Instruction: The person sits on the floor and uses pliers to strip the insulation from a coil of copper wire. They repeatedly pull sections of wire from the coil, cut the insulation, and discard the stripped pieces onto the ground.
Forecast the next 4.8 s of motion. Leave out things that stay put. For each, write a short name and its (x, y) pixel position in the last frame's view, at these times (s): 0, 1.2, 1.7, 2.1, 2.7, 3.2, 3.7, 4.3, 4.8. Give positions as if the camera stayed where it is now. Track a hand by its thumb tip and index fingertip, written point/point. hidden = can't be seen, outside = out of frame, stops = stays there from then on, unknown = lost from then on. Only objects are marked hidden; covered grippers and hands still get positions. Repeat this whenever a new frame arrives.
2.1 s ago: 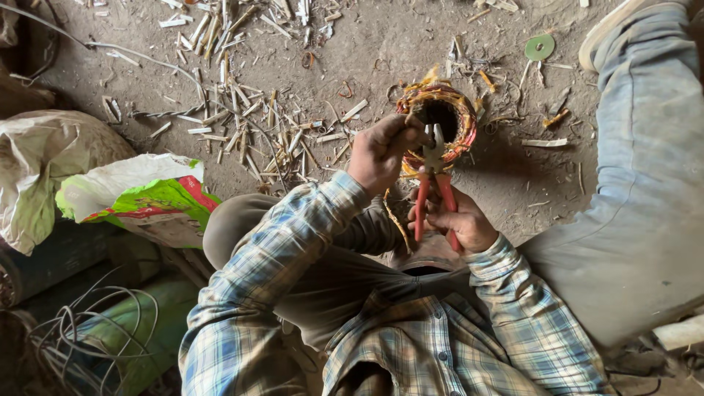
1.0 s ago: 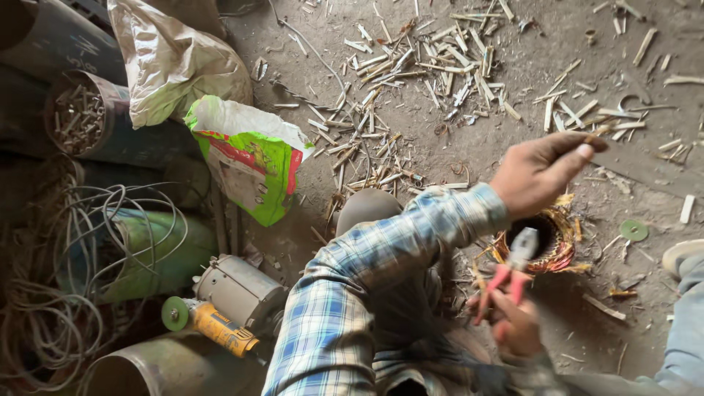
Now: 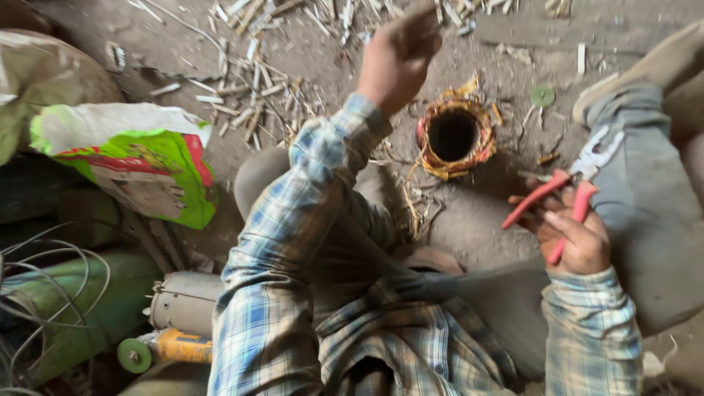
red-handled pliers: (574, 181) (434, 235) (433, 237) (431, 236) (478, 208) (481, 211) (450, 231) (427, 224) (427, 226)
left hand: (437, 36)/outside (408, 209)/(407, 209) (416, 216)/(411, 217) (416, 218)/(408, 221) (362, 151)/(355, 117) (389, 102)/(374, 85) (400, 213)/(403, 207) (403, 208)/(402, 206) (402, 215)/(402, 213)
right hand: (553, 217)/(552, 169) (443, 268)/(425, 249) (441, 270)/(427, 261) (428, 261)/(422, 261) (461, 231)/(454, 212) (463, 238)/(463, 207) (451, 260)/(443, 241) (434, 253)/(423, 243) (431, 252)/(421, 243)

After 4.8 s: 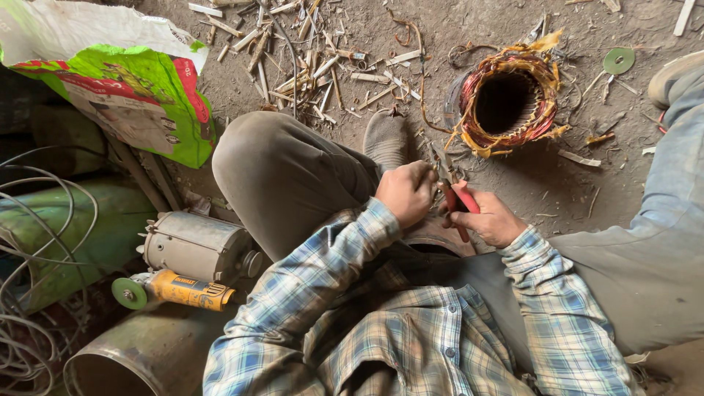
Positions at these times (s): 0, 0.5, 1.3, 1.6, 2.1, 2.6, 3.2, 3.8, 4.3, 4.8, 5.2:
red-handled pliers: (453, 187) (458, 187) (465, 178) (473, 172) (450, 179) (448, 183) (441, 194) (428, 209) (482, 176) (475, 176) (443, 187)
bent yellow insulation sleeve: hidden hidden hidden hidden hidden (412, 177) (415, 182) (406, 208) (333, 168) (430, 10) outside
left hand: (431, 173)/(430, 171) (421, 207)/(433, 214) (392, 269)/(403, 264) (404, 192)/(398, 177) (426, 170)/(419, 172) (412, 181)/(413, 197) (413, 187)/(415, 201) (403, 217)/(403, 234) (331, 197)/(342, 167) outside (394, 64)/(390, 66)
right hand: (454, 216)/(443, 204) (459, 213)/(448, 199) (467, 210)/(456, 188) (472, 204)/(461, 181) (452, 208)/(445, 199) (452, 211)/(443, 194) (446, 222)/(434, 207) (433, 228)/(426, 204) (473, 204)/(467, 173) (467, 205)/(462, 176) (443, 220)/(429, 189)

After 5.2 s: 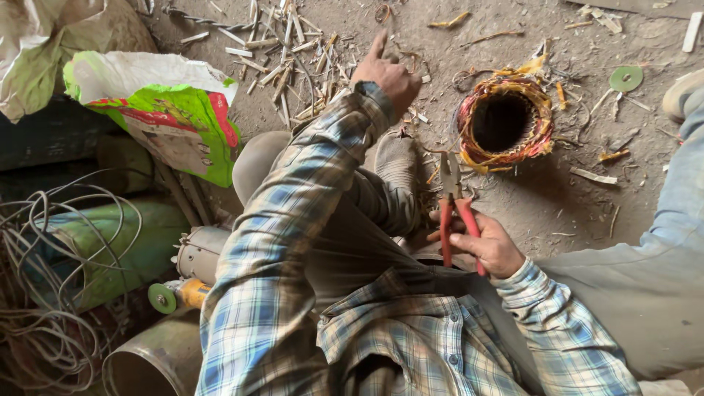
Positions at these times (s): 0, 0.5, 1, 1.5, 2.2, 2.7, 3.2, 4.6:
red-handled pliers: (454, 204) (425, 199) (427, 199) (426, 201) (419, 207) (434, 232) (417, 235) (420, 240)
left hand: (404, 91)/(401, 93) (383, 158)/(385, 150) (390, 172)/(398, 152) (396, 187)/(402, 171) (346, 163)/(351, 154) (419, 59)/(428, 29) (435, 122)/(423, 130) (471, 138)/(457, 137)
right hand: (456, 236)/(441, 206) (429, 233)/(413, 204) (434, 238)/(418, 206) (427, 239)/(414, 212) (412, 231)/(410, 216) (433, 264)/(423, 245) (424, 263)/(415, 243) (432, 264)/(427, 227)

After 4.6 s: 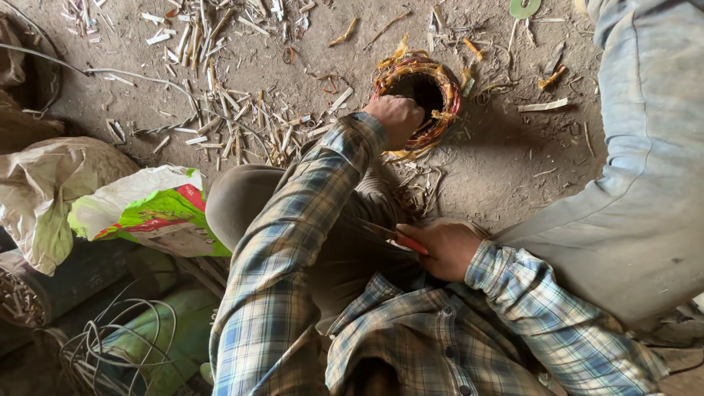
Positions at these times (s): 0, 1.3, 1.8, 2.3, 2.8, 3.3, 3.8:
red-handled pliers: (398, 238) (399, 232) (397, 230) (402, 221) (434, 201) (541, 169) (503, 173)
thin yellow insulation sleeve: hidden hidden hidden (436, 70) (409, 35) (385, 4) (385, 4)
left hand: (413, 121)/(399, 126) (424, 115)/(408, 112) outside/(388, 8) (436, 63)/(447, 73) outside (460, 111)/(459, 95) (462, 98)/(452, 104)
right hand: (418, 256)/(400, 224) (426, 252)/(403, 221) (421, 248)/(401, 216) (426, 241)/(408, 209) (436, 228)/(435, 213) (512, 197)/(516, 164) (485, 205)/(486, 171)

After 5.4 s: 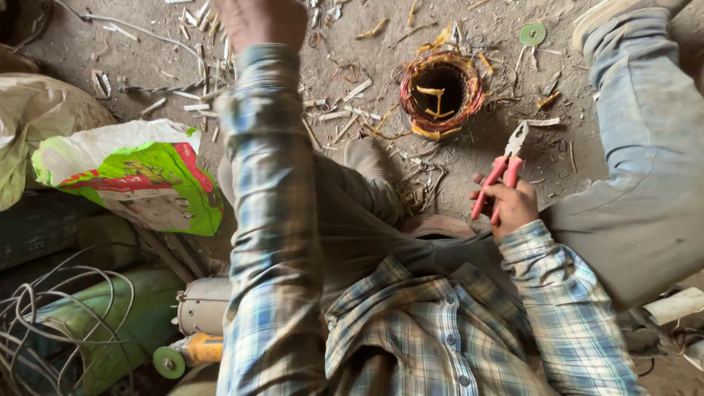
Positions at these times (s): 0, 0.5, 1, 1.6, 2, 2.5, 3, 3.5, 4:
red-handled pliers: (506, 164) (502, 165) (497, 166) (490, 168) (458, 177) (445, 152) (439, 145) (428, 152) (426, 150)
short orange insulation piece: hidden hidden hidden hidden hidden (438, 107) (426, 116) (415, 126) (416, 124)
right hand: (491, 185)/(493, 162) (487, 188)/(490, 163) (482, 191)/(482, 164) (474, 195)/(476, 167) (451, 208)/(443, 189) (453, 178)/(433, 159) (449, 167)/(426, 149) (431, 171)/(412, 159) (426, 170)/(410, 160)

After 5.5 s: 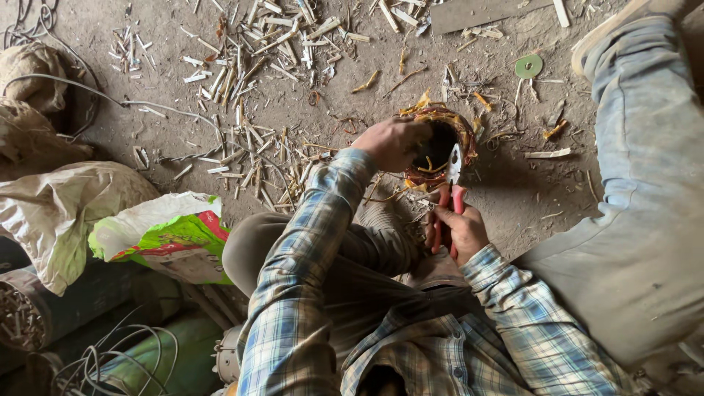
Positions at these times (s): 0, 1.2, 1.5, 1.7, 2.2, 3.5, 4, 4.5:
red-handled pliers: (452, 191) (468, 186) (468, 187) (466, 188) (487, 188) (446, 204) (456, 197) (459, 197)
short orange insulation piece: (418, 148) (348, 124) stops
left hand: (414, 146)/(425, 135) (417, 125)/(422, 123) (423, 158)/(413, 164) (431, 118)/(424, 125) (439, 155)/(432, 163) (424, 147)/(428, 147) (355, 51)/(371, 49) (294, 51)/(291, 62)
right hand: (441, 207)/(431, 202) (451, 200)/(447, 193) (451, 201)/(447, 206) (450, 203)/(446, 198) (469, 200)/(466, 193) (438, 226)/(430, 218) (445, 217)/(437, 200) (451, 219)/(444, 202)

